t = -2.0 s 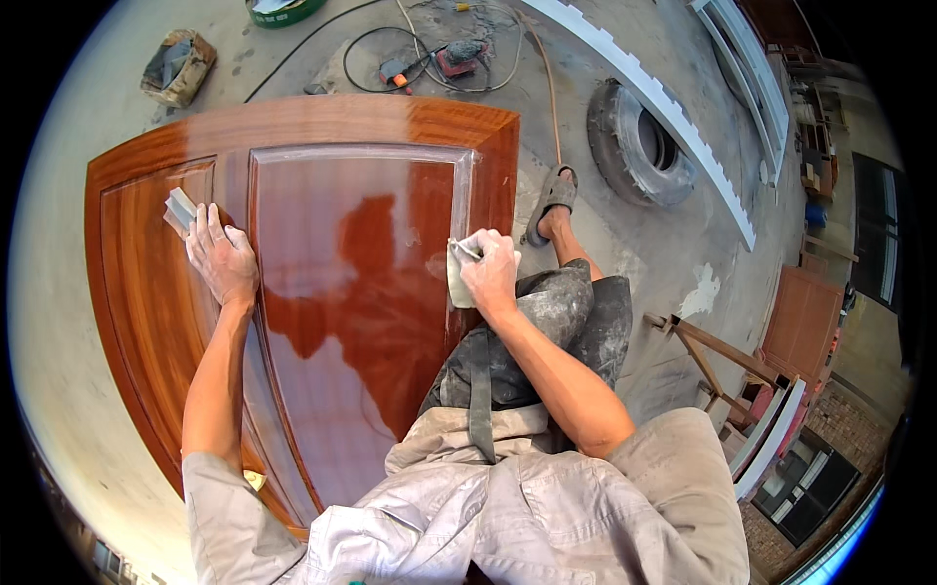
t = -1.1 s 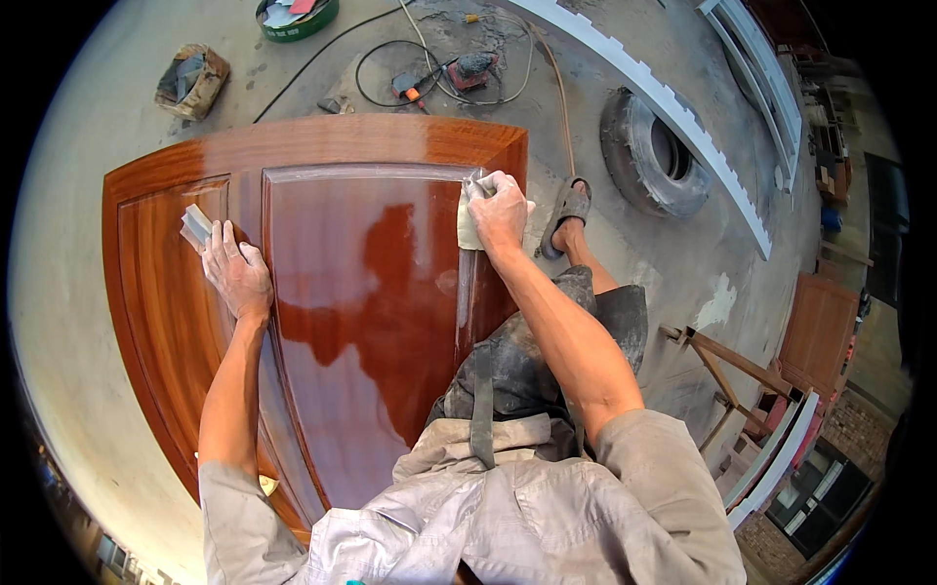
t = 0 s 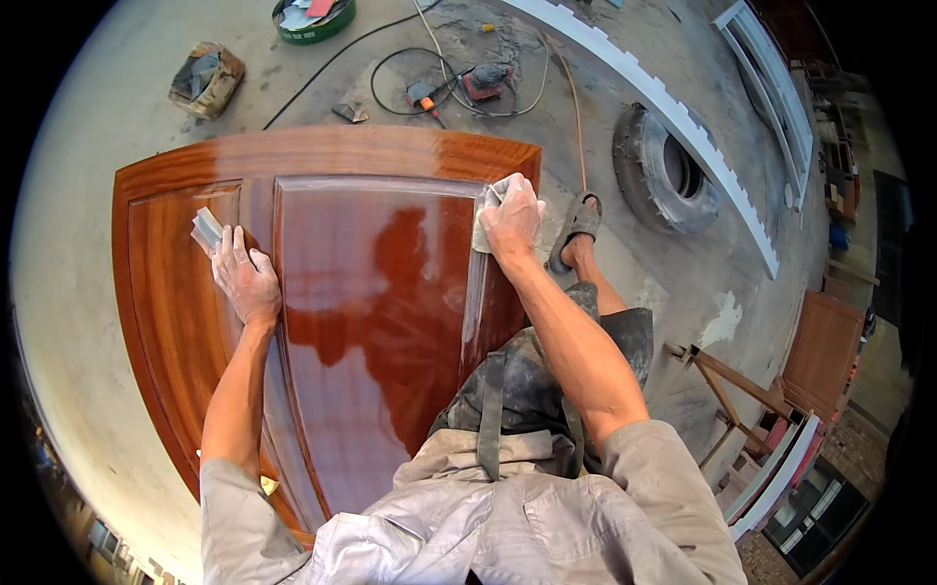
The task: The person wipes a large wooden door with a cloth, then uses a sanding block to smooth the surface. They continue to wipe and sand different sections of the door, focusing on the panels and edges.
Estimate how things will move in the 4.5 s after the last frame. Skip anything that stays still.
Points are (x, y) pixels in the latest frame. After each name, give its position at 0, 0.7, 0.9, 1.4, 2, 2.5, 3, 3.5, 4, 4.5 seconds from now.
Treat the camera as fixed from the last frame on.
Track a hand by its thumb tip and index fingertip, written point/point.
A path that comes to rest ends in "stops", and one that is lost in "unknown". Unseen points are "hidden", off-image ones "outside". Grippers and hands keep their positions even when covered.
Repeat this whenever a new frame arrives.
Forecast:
pale yellow-green sanding cloth: (485, 222) (429, 373) (428, 384) (397, 408) (321, 428) (307, 400) (315, 432) (296, 360) (302, 386) (286, 258)
left hand: (252, 253)/(236, 228) (380, 367)/(366, 339) (365, 392)/(356, 363) (363, 394)/(385, 372) (326, 424)/(305, 401) (312, 409)/(292, 381) (318, 422)/(295, 401) (311, 371)/(285, 343) (313, 375)/(286, 351) (295, 265)/(270, 232)
right hand: (492, 214)/(497, 204) (423, 344)/(425, 339) (426, 359)/(426, 353) (406, 388)/(412, 401) (385, 315)/(384, 280) (419, 278)/(408, 239) stops

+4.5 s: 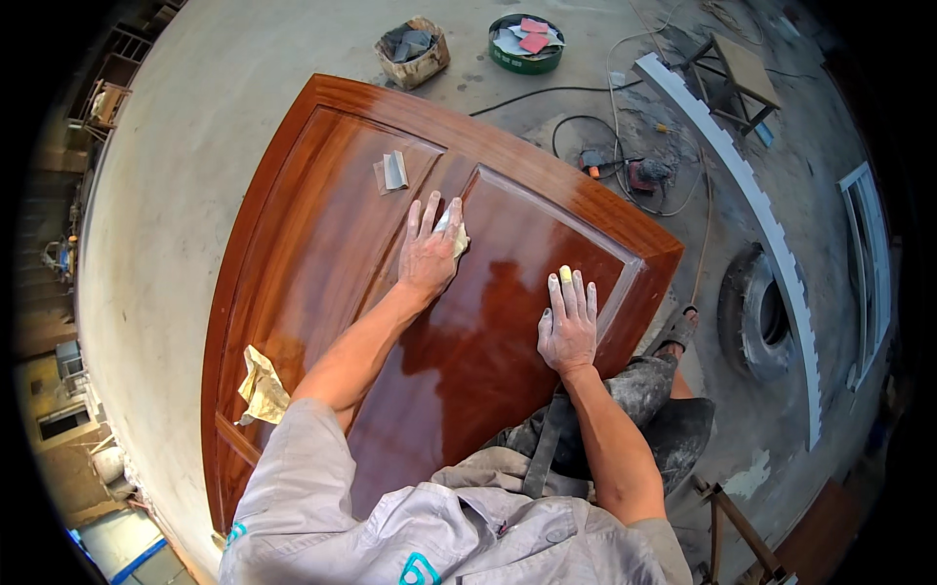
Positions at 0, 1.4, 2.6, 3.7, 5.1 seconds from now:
pale yellow-green sanding cloth: (455, 234) (379, 375) (428, 286) (470, 213) (441, 272)
left hand: (458, 244)/(456, 205) (382, 378)/(388, 347) (422, 301)/(431, 269) (457, 221)/(472, 187) (437, 254)/(447, 222)

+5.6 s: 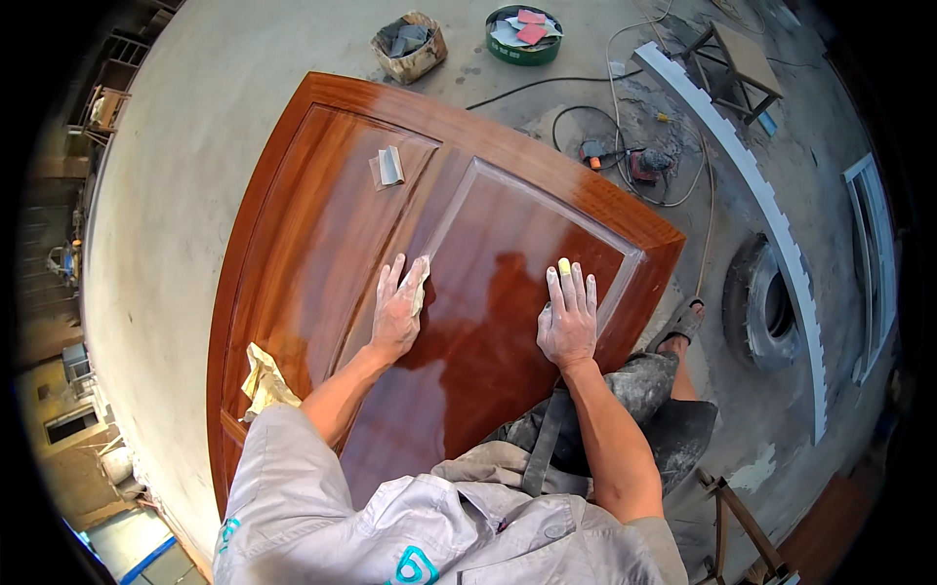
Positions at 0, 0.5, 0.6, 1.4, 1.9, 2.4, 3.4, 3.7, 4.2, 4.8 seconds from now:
pale yellow-green sanding cloth: (419, 290) (462, 186) (461, 205) (409, 210) (418, 200) (347, 350) (358, 323) (355, 338) (357, 347) (414, 209)
grey folded sandpaper block: (388, 165) (388, 165) (388, 165) (383, 157) (390, 136) stops
left hand: (419, 284)/(424, 252) (455, 204)/(466, 168) (454, 215)/(465, 180) (405, 212)/(416, 174) (405, 214)/(421, 179) (351, 341)/(357, 313) (348, 338)/(361, 304) (347, 354)/(352, 319) (362, 340)/(354, 308) (402, 227)/(411, 188)

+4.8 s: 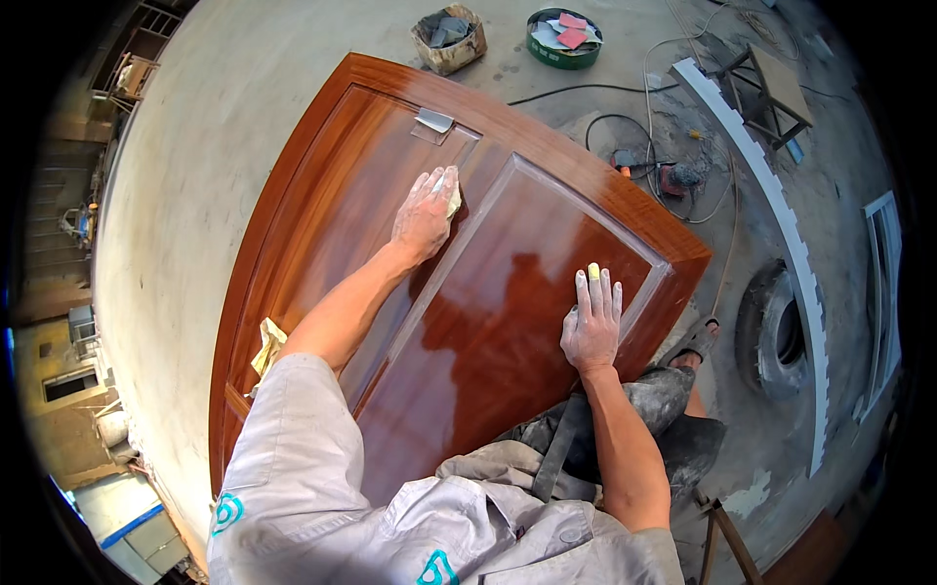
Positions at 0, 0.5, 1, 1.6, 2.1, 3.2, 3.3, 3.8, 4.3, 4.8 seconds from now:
pale yellow-green sanding cloth: (452, 197) (465, 178) (369, 345) (391, 315) (349, 341) (431, 192) (422, 210) (451, 157) (442, 168) (413, 222)
left hand: (439, 214)/(452, 176) (453, 189)/(465, 150) (363, 344)/(374, 310) (402, 330)/(389, 285) (340, 328)/(338, 306) (434, 199)/(423, 203) (432, 211)/(422, 214) (465, 153)/(452, 154) (449, 173)/(435, 177) (414, 229)/(403, 234)

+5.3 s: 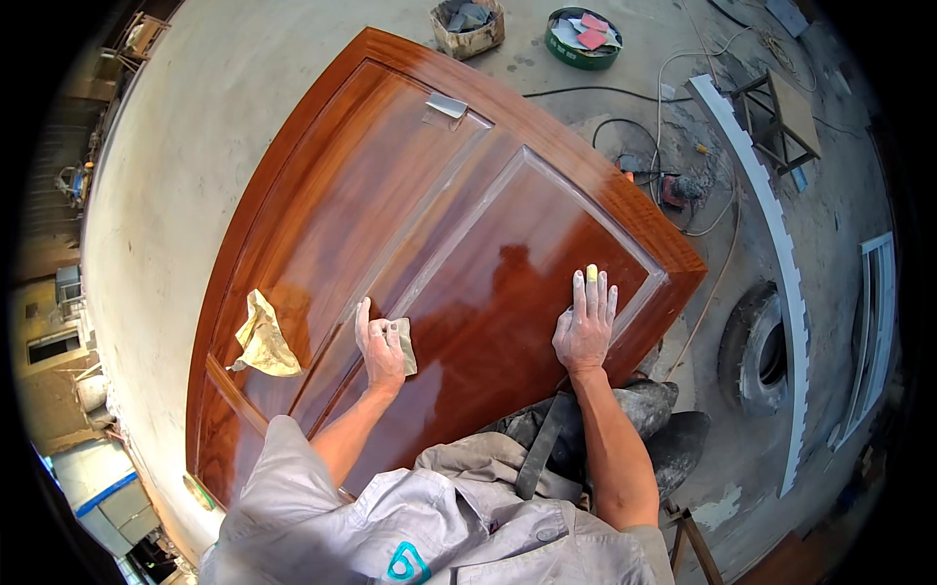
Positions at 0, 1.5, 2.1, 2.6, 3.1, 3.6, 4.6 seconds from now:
pale yellow-green sanding cloth: (403, 347) (411, 321) (597, 456) (605, 468) (620, 472) (561, 465) hidden
grey folded sandpaper block: (447, 107) (369, 247) (367, 240) (586, 455) (588, 469) (574, 381) (490, 457)
left hand: (391, 323)/(385, 323) (409, 316)/(394, 318) (581, 462)/(579, 457) (589, 454)/(588, 440) (601, 456)/(601, 451) (535, 465)/(542, 462) (653, 486)/(652, 486)
right hand: (572, 313)/(581, 273) (413, 245)/(381, 223) (396, 239)/(374, 218) (595, 435)/(593, 432) (599, 459)/(587, 445) (586, 365)/(579, 365) (495, 435)/(491, 435)

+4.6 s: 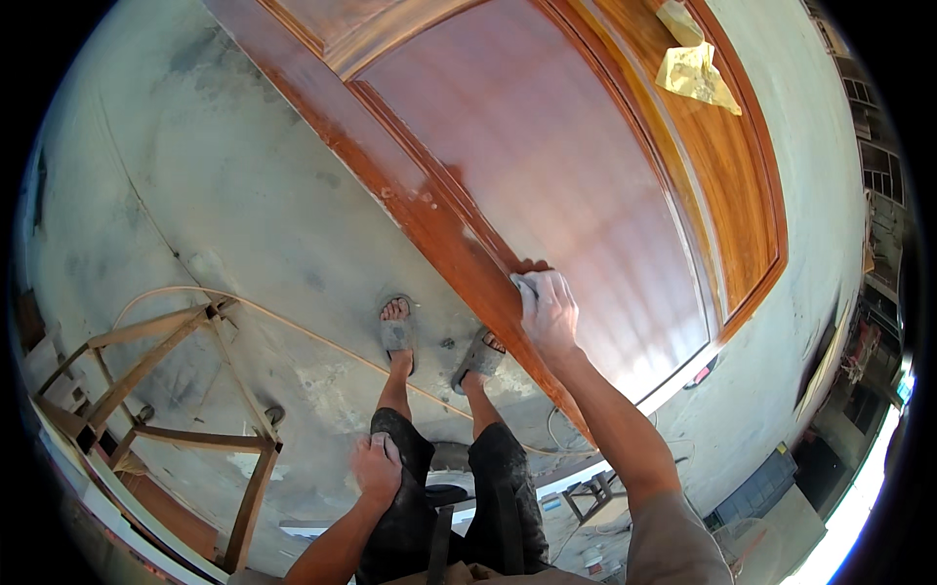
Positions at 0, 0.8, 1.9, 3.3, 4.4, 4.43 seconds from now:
pale yellow-green sanding cloth: hidden hidden hidden hidden (360, 188) (379, 154)
grey folded sandpaper block: (523, 284) (376, 80) (579, 360) (487, 205) (664, 275) (676, 267)
left hand: (388, 443)/(384, 439) (394, 435)/(390, 432) (395, 440)/(389, 435) (404, 432)/(400, 433) (363, 171)/(353, 161) (376, 120)/(364, 109)
right hand: (519, 277)/(523, 274) (371, 86)/(385, 79) (579, 363)/(584, 356) (479, 201)/(487, 191) (657, 284)/(659, 276) (673, 268)/(676, 259)

